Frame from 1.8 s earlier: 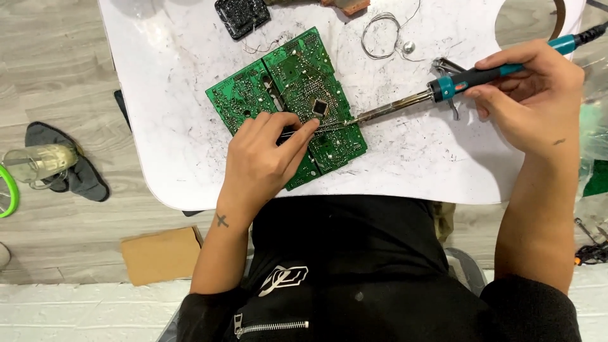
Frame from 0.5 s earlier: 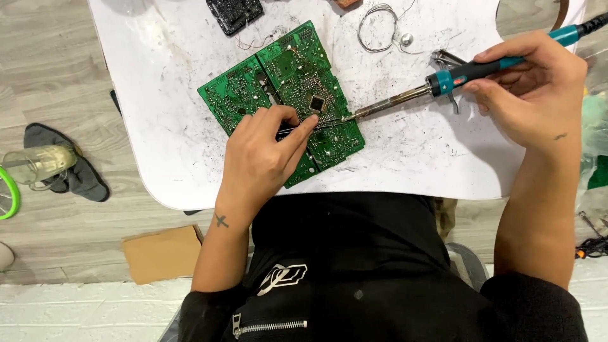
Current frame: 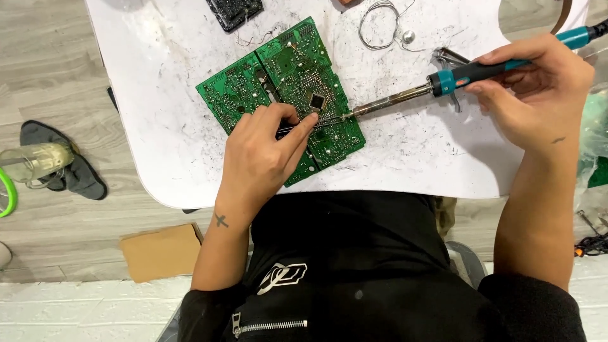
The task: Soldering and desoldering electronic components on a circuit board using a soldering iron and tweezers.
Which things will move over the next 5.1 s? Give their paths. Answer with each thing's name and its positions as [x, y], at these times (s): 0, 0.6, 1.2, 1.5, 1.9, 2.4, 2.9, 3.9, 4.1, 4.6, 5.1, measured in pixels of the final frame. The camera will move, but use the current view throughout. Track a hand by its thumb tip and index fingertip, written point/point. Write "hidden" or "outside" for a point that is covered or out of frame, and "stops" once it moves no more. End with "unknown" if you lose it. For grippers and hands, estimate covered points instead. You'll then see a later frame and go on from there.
right hand: [468, 83]/[495, 59] [463, 90]/[498, 68] [468, 95]/[501, 71] [467, 95]/[500, 69] [468, 94]/[501, 70] [467, 94]/[503, 69] [468, 93]/[505, 67] [471, 92]/[506, 67] [480, 90]/[512, 66] stops

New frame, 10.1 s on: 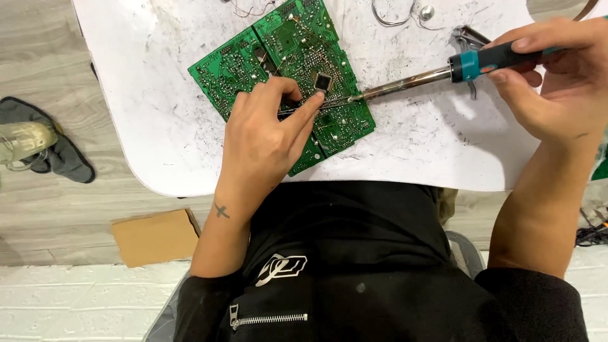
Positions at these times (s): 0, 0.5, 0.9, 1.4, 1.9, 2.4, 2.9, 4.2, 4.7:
teal and black soldering iron: [480, 63] [482, 61] [480, 61] [485, 59] [482, 59] [480, 54] [478, 55] [475, 49] [474, 45]
metal tweezers: [307, 108] [306, 108] [307, 108] [307, 108] [306, 108] [304, 109] [305, 109] [309, 110] [301, 121]
left hand: [314, 106]/[319, 91] [315, 106]/[318, 92] [316, 106]/[319, 93] [315, 106]/[320, 92] [313, 105]/[320, 92] [311, 107]/[320, 88] [310, 106]/[319, 85] [315, 103]/[291, 109] [307, 120]/[285, 125]
right hand: [489, 71]/[534, 44] [489, 70]/[536, 43] [488, 70]/[534, 43] [493, 68]/[535, 44] [491, 68]/[535, 43] [489, 65]/[530, 35] [488, 65]/[527, 37] [481, 59]/[520, 29] [479, 55]/[502, 29]

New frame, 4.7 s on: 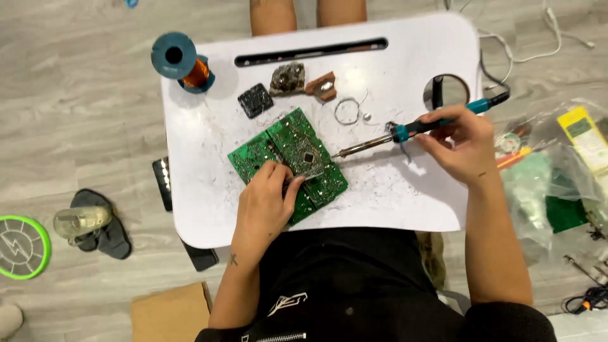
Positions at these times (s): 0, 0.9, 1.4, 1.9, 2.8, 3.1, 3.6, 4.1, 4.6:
teal and black soldering iron: [411, 129] [392, 168] [440, 126] [443, 126] [420, 136] [421, 136] [423, 134] [422, 138] [427, 135]
metal tweezers: [298, 180] [284, 220] [301, 176] [299, 176] [308, 176] stops
left hand: [302, 179]/[287, 182] [280, 230]/[281, 220] [313, 176]/[302, 180] [312, 170]/[299, 174] stops
right hand: [416, 135]/[426, 120] [396, 177]/[402, 164] [445, 135]/[457, 118] [449, 131]/[461, 118] [428, 143]/[435, 129] [430, 143]/[437, 126] [429, 141]/[439, 126] [428, 143]/[438, 128] [432, 140]/[444, 125]

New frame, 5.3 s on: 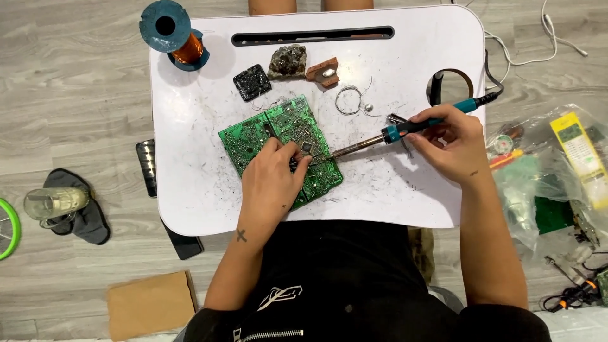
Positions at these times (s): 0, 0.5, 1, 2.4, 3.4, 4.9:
teal and black soldering iron: [402, 130] [398, 131] [399, 131] [402, 130] [400, 134] [405, 145]
right hand: [409, 135]/[416, 121] [405, 136]/[412, 123] [405, 135]/[411, 123] [405, 133]/[413, 122] [405, 142]/[414, 126] [409, 154]/[422, 143]

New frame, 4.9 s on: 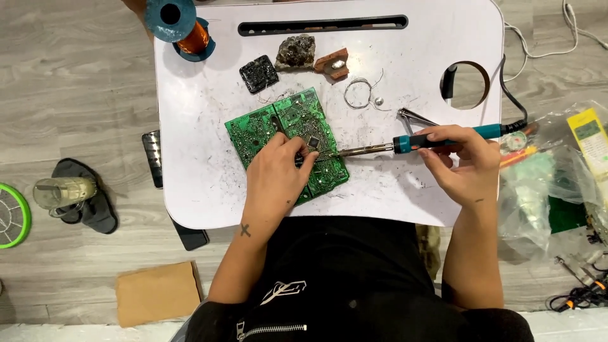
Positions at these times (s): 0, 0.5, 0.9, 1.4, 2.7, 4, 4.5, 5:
teal and black soldering iron: [415, 143] [418, 141] [417, 141] [419, 141] [424, 138] [390, 99] stops
right hand: [419, 152]/[434, 141] [420, 153]/[436, 140] [420, 151]/[436, 140] [422, 150]/[439, 139] [429, 147]/[443, 131] [394, 106]/[402, 86] stops

